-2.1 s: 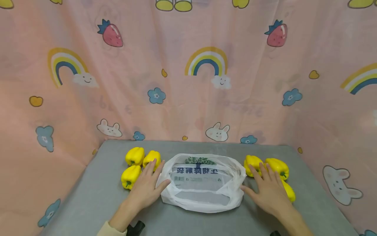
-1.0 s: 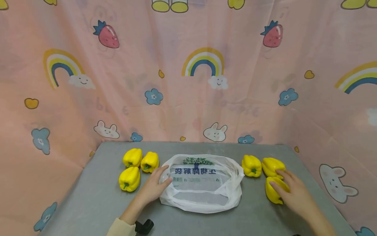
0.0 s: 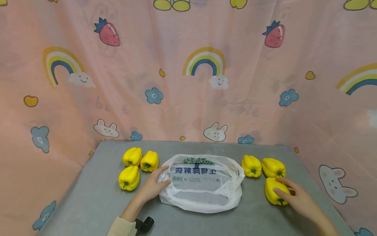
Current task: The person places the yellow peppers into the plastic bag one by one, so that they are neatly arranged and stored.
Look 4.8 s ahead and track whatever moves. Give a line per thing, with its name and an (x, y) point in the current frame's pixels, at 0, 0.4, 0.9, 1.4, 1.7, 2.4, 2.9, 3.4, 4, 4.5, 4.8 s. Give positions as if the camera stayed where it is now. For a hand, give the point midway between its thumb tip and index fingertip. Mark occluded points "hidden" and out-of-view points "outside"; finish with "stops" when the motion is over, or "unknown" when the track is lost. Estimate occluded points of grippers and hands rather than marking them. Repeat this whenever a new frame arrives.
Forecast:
yellow bell pepper: (276, 191) (274, 190) (264, 183) (253, 177) (245, 172) (228, 164) (213, 161) (198, 162) (186, 166) (182, 168) (181, 169)
right hand: (279, 180) (276, 178) (266, 174) (256, 168) (246, 164) (231, 157) (216, 154) (201, 156) (189, 159) (185, 161) (184, 161)

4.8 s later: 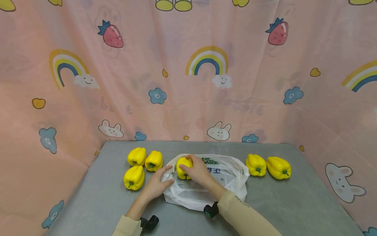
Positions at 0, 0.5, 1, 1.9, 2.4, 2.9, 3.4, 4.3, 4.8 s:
yellow bell pepper: (256, 165) (256, 165) (256, 165) (256, 165) (256, 165) (256, 165) (254, 165) (252, 161) (251, 154)
right hand: (188, 161) (194, 161) (205, 158) (241, 145) (260, 146) (262, 151) (259, 155) (256, 152) (257, 145)

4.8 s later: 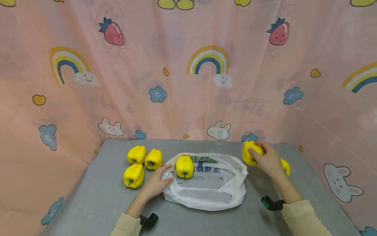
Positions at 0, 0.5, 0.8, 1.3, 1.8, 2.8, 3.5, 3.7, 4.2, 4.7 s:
yellow bell pepper: (252, 153) (244, 150) (236, 150) (222, 153) (212, 159) (203, 167) stops
right hand: (256, 144) (249, 141) (241, 142) (227, 145) (216, 152) (206, 158) (205, 159) (208, 159) (221, 154) (239, 149)

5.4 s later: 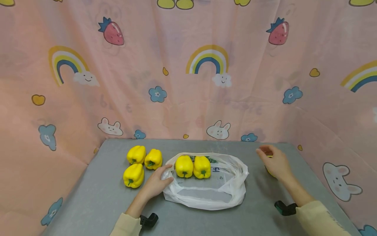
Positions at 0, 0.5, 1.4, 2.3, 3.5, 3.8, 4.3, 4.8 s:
yellow bell pepper: (270, 167) (270, 167) (276, 167) (269, 166) (249, 152) (242, 151) (230, 153) (223, 161)
right hand: (263, 148) (278, 149) (282, 157) (272, 157) (253, 145) (247, 144) (235, 146) (227, 153)

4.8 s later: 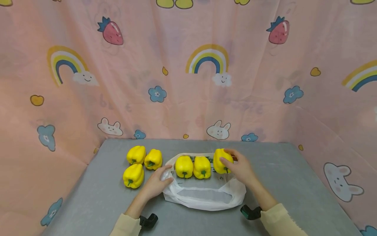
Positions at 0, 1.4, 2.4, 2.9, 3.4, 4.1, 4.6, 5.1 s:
left hand: (178, 171) (178, 171) (178, 171) (178, 170) (177, 170) (165, 166) (145, 162) (141, 164)
right hand: (227, 153) (226, 158) (240, 164) (238, 169) (237, 172) stops

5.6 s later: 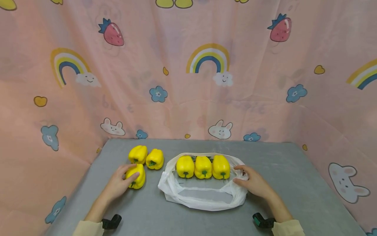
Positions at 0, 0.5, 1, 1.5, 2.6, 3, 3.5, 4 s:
yellow bell pepper: (135, 176) (136, 177) (143, 174) (150, 172) (177, 173) (186, 174) (197, 177) (211, 183)
left hand: (144, 167) (146, 168) (152, 166) (160, 165) (187, 166) (195, 167) (207, 169) (221, 175)

